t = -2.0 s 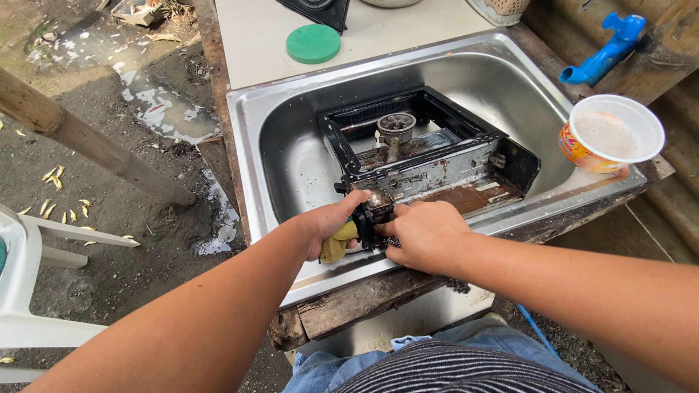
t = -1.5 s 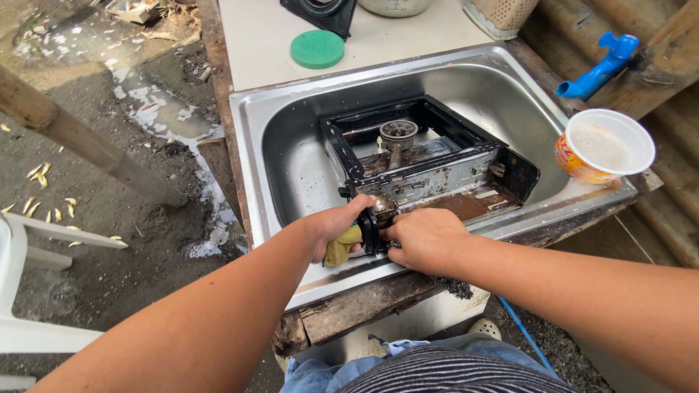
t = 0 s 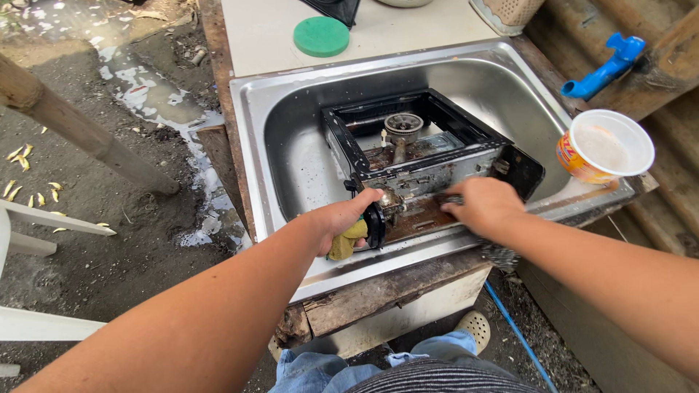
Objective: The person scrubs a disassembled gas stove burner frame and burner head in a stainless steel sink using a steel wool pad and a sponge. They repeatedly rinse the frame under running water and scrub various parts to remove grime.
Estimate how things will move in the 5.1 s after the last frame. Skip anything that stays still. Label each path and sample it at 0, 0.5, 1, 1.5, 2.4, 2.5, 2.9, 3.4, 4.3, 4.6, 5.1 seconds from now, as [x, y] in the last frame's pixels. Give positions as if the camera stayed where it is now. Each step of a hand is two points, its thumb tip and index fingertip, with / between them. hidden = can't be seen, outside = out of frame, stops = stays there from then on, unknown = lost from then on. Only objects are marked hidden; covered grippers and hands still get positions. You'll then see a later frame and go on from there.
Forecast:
steel wool pad: [499, 253] [515, 237] [496, 249] [470, 222] [500, 229] [507, 192] [487, 133] stops
yellow and green sponge: [347, 238] [346, 237] [348, 237] [348, 240] [349, 241] [347, 241] [335, 245] [322, 219] [401, 175] [416, 79] [454, 140]
orange and white plastic tub: [605, 147] [605, 147] [605, 147] [605, 147] [605, 147] [605, 147] [605, 147] [580, 135] [468, 69] [472, 122] [461, 114]
left hand: [384, 192]/[378, 227] [381, 192]/[372, 227] [384, 192]/[376, 225] [383, 191]/[376, 228] [383, 193]/[376, 229] [381, 191]/[374, 228] [343, 183]/[328, 214] [326, 179]/[316, 197] [410, 139]/[417, 155] [440, 73]/[419, 76] [463, 152]/[450, 128]
right hand: [447, 209]/[449, 194] [462, 201]/[461, 192] [443, 211]/[445, 202] [452, 175]/[460, 172] [460, 198]/[458, 191] [488, 157]/[488, 149] [534, 85]/[543, 74] [593, 164]/[583, 165] [493, 106]/[495, 79] [494, 146]/[487, 138] [487, 138]/[479, 127]

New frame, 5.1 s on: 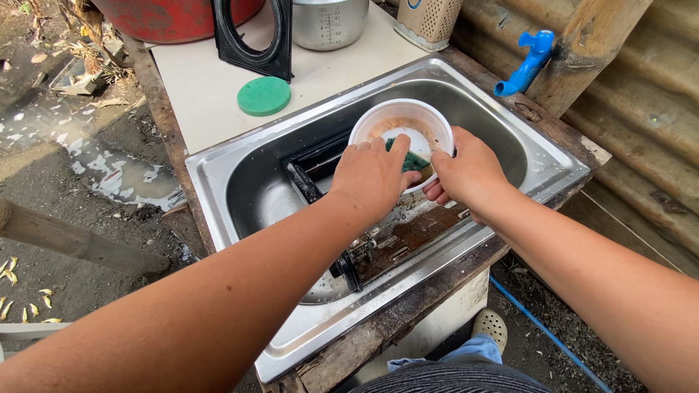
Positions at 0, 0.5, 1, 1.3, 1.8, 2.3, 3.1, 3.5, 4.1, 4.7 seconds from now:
yellow and green sponge: [408, 163] [431, 152] [438, 143] [419, 174] [426, 203] [427, 188] [393, 232] [410, 214] [401, 210] [344, 197]
orange and white plastic tub: [404, 142] [436, 155] [579, 112] [570, 117] [558, 120] stops
left hand: [419, 173]/[402, 153] [434, 150]/[419, 152] [439, 135]/[438, 137] [418, 143]/[429, 161] [397, 154]/[423, 164] [334, 172]/[340, 188] [332, 212]/[323, 241] [327, 212]/[321, 238] [334, 210]/[314, 237] [321, 214]/[321, 235]
right hand: [439, 154]/[430, 144] [462, 160]/[456, 159] [590, 135]/[579, 132] [574, 128]/[567, 132] [428, 162]/[435, 163] [419, 163]/[420, 184] [411, 237]/[400, 235] [433, 210]/[414, 212] [407, 208]/[406, 207] [356, 200]/[355, 195]

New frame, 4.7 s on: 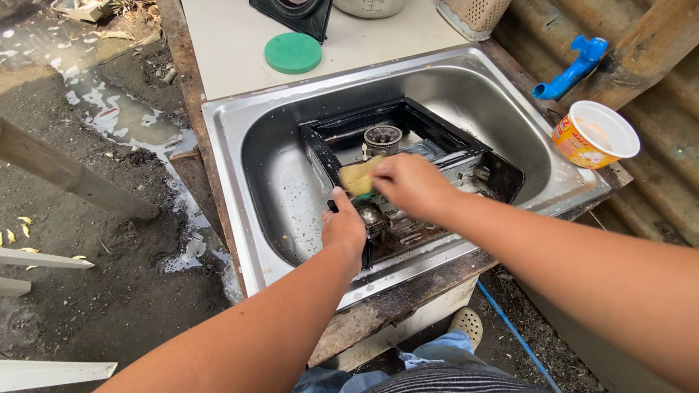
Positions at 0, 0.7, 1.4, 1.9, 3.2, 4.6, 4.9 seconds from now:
yellow and green sponge: [362, 178] [488, 184] [480, 196] [427, 222] [412, 228] [481, 167] [482, 164]
left hand: [335, 190]/[326, 212] [357, 187]/[337, 216] [355, 187]/[335, 217] [355, 186]/[335, 215] [355, 187]/[336, 213] [491, 178]/[488, 178] [490, 165]/[477, 167]
right hand: [374, 183]/[373, 177] [495, 212]/[498, 208] [499, 199]/[501, 198] [456, 227]/[439, 221] [426, 238]/[424, 230] [500, 180]/[490, 178] [504, 176]/[487, 177]

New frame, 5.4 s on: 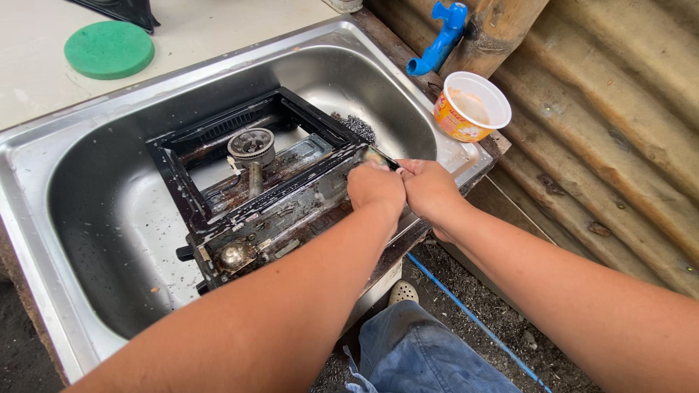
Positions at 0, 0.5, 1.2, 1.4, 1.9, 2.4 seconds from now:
yellow and green sponge: [376, 160] [376, 157] [388, 194] [369, 188] [362, 180] [369, 176]
left hand: [390, 167]/[387, 172] [382, 164]/[373, 157] [377, 209]/[385, 195] [371, 205]/[360, 192] [375, 180]/[375, 181] [377, 188]/[383, 192]

